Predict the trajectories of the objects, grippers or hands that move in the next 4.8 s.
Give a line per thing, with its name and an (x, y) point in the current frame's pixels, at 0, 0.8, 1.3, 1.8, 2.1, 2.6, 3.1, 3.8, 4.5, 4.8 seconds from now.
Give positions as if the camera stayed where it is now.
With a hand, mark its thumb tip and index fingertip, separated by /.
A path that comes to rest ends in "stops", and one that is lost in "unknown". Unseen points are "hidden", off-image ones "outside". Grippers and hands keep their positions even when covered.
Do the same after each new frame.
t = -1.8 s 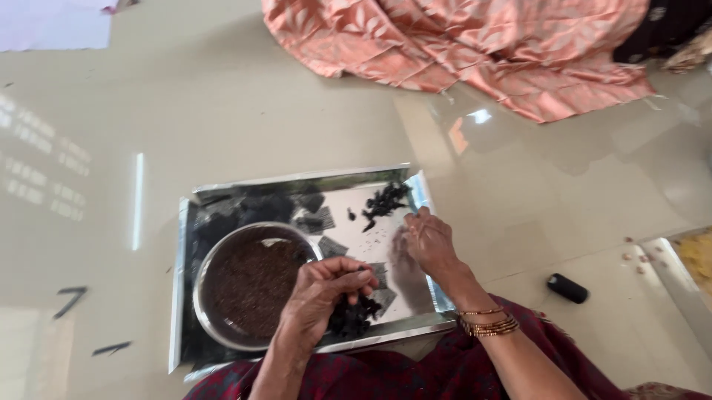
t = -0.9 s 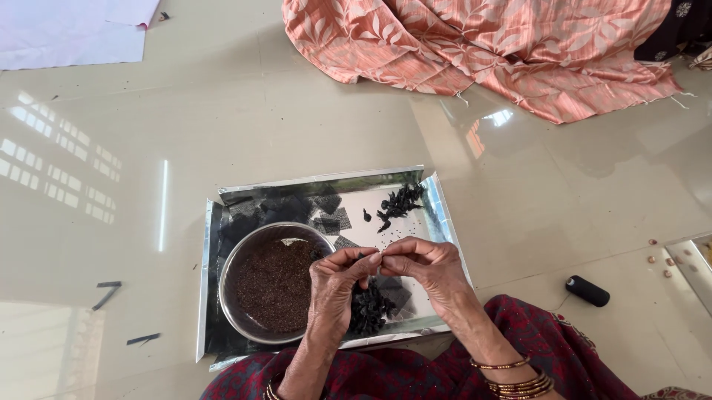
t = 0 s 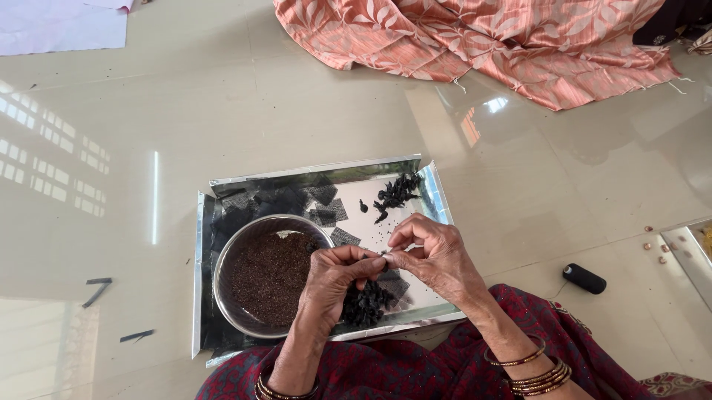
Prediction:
left hand: (380, 262)/(378, 264) (368, 254)/(365, 253) (371, 258)/(368, 257) (367, 255)/(365, 253) (374, 259)/(369, 262) (368, 263)/(363, 265) (359, 262)/(353, 263) (319, 253)/(313, 250) (322, 259)/(315, 254) (327, 262)/(322, 257)
right hand: (386, 256)/(388, 244) (374, 265)/(375, 251) (377, 270)/(375, 261) (376, 265)/(375, 261) (388, 262)/(372, 231) (405, 250)/(398, 252) (400, 275)/(396, 281) (374, 249)/(357, 232) (447, 262)/(437, 264) (448, 244)/(415, 220)

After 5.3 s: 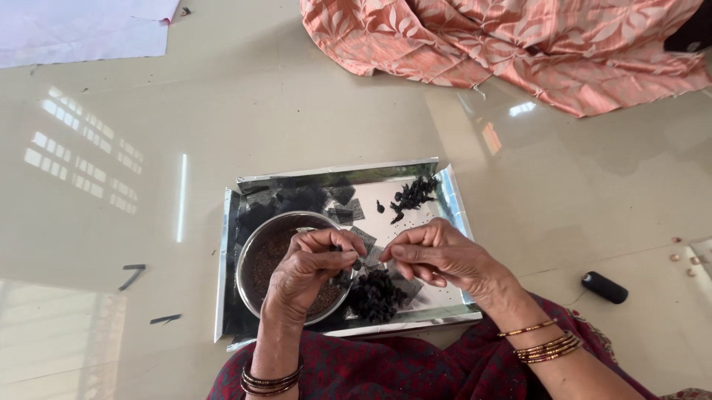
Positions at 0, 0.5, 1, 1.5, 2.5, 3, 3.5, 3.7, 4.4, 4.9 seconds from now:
garland of black fabric buds: (373, 293) (375, 295) (372, 293) (374, 293) (381, 312) (382, 306) (386, 299) (382, 303) stops
left hand: (352, 254)/(346, 252) (358, 245)/(354, 245) (375, 253)/(368, 257) (375, 253)/(368, 256) (404, 287)/(402, 286) (397, 269)/(392, 273) stops
right hand: (393, 253)/(387, 265) (398, 250)/(389, 263) (413, 244)/(404, 260) (407, 241)/(397, 255) (402, 268)/(393, 279) (434, 235)/(423, 249) (416, 283)/(414, 284) (438, 242)/(420, 251) (423, 240)/(409, 215) (435, 279)/(397, 246)

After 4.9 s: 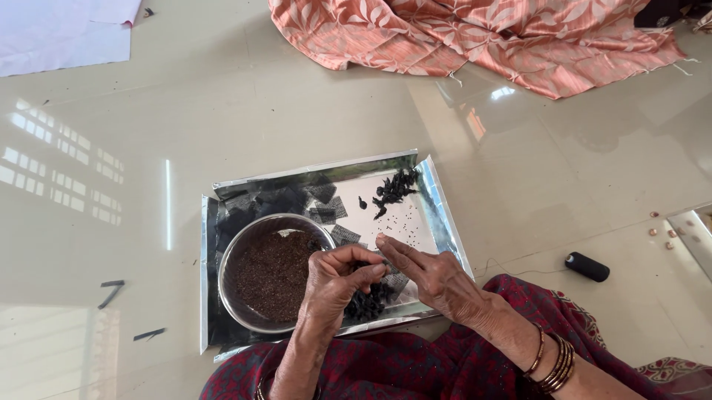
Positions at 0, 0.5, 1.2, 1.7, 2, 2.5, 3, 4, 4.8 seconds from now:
garland of black fabric buds: (367, 299) (366, 302) (365, 303) (367, 294) (365, 295) (364, 298) (355, 295) (351, 296) (358, 304)
left hand: (381, 267)/(379, 262) (382, 277)/(369, 270) (379, 274)/(380, 273) (364, 255)/(363, 251) (358, 253)/(356, 251) (369, 260)/(366, 259) (349, 252)/(347, 249) (355, 254)/(351, 253) (370, 272)/(363, 260)
right hand: (421, 269)/(381, 239) (407, 270)/(370, 252) (409, 273)/(368, 266) (418, 266)/(398, 261) (519, 213)/(525, 210) (553, 210)/(552, 195) (414, 277)/(410, 286) (430, 232)/(418, 239) (409, 273)/(364, 249)

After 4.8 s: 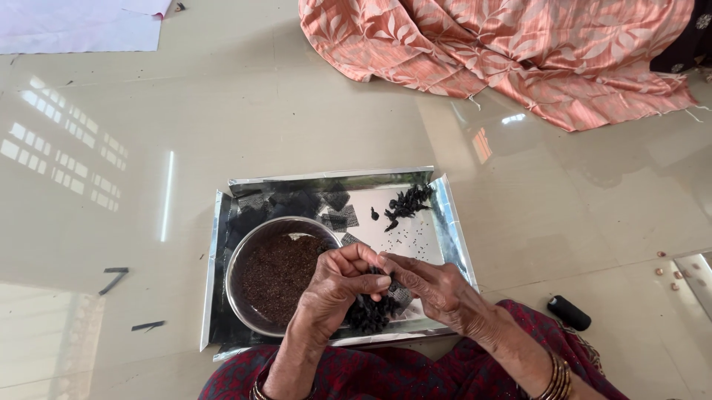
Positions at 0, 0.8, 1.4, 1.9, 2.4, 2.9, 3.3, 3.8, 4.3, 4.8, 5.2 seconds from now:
small black fabric bud: (392, 224) (392, 224) (392, 224) (392, 224) (392, 224) (392, 224) (392, 224) (392, 224) (392, 224) (389, 230) (393, 239)
left hand: (385, 278)/(378, 266) (375, 262)/(376, 258) (389, 276)/(388, 273) (393, 269)/(394, 269) (395, 276)/(394, 278) (382, 268)/(385, 270) (387, 274)/(387, 276) (386, 277)/(386, 271) (384, 277)/(384, 274) (387, 280)/(387, 281) (387, 277)/(392, 273)
right hand: (421, 283)/(382, 254) (422, 273)/(413, 252) (526, 235)/(534, 229) (522, 246)/(525, 242) (525, 258)/(529, 257) (516, 260)/(517, 258) (516, 261)/(520, 258) (511, 264)/(512, 260) (592, 269)/(592, 249) (390, 220)/(406, 226) (398, 230)/(398, 227)

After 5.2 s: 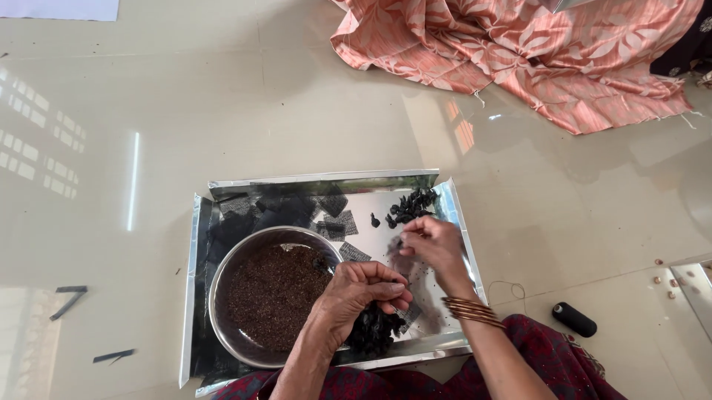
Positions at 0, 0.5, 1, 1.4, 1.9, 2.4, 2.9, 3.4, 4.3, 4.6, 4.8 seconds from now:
garland of black fabric buds: (374, 328) (377, 320) (382, 320) (385, 321) (384, 324) (381, 318) (384, 318) (386, 325) (386, 319) stops
small black fabric bud: (399, 243) (408, 264) (400, 273) (398, 276) (398, 279) (401, 280) hidden hidden hidden hidden hidden
left hand: (400, 287)/(403, 282) (395, 276)/(393, 273) (391, 274)/(389, 270) (396, 276)/(389, 272) (396, 277)/(393, 277) (392, 277)/(388, 275) (398, 280)/(393, 279) (404, 291)/(396, 295) (387, 283)/(379, 283) stops
right hand: (404, 233)/(403, 231) (420, 267)/(415, 261) (410, 283)/(404, 269) (403, 281)/(399, 276) (405, 281)/(400, 274) (406, 286)/(411, 281) (401, 287)/(400, 297) (435, 266)/(418, 253) (438, 291)/(433, 302) (441, 281)/(435, 290) (438, 281)/(432, 292)

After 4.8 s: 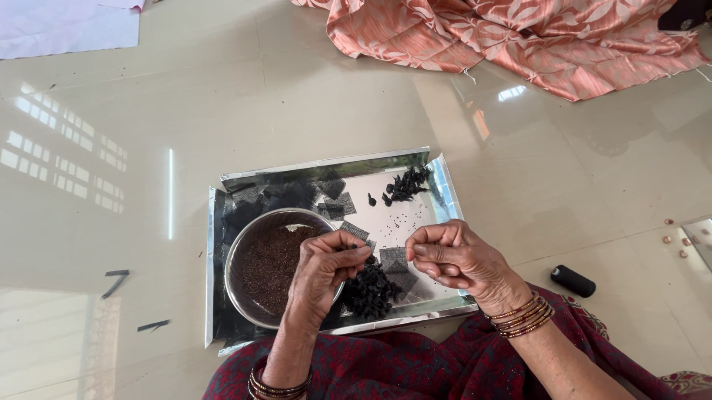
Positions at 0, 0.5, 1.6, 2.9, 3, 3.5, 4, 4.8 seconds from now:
left hand: (367, 249)/(364, 250) (388, 265)/(388, 262) (383, 262)/(379, 259) (373, 254)/(379, 254) (369, 252)/(372, 248) (365, 250)/(365, 252) (374, 256)/(372, 255) (385, 264)/(383, 261)
right hand: (417, 247)/(412, 259) (406, 257)/(398, 262) (420, 271)/(386, 241) (413, 289)/(393, 257) (428, 257)/(413, 249) (514, 219)/(516, 212) (421, 251)/(400, 229) (404, 233)/(396, 244)

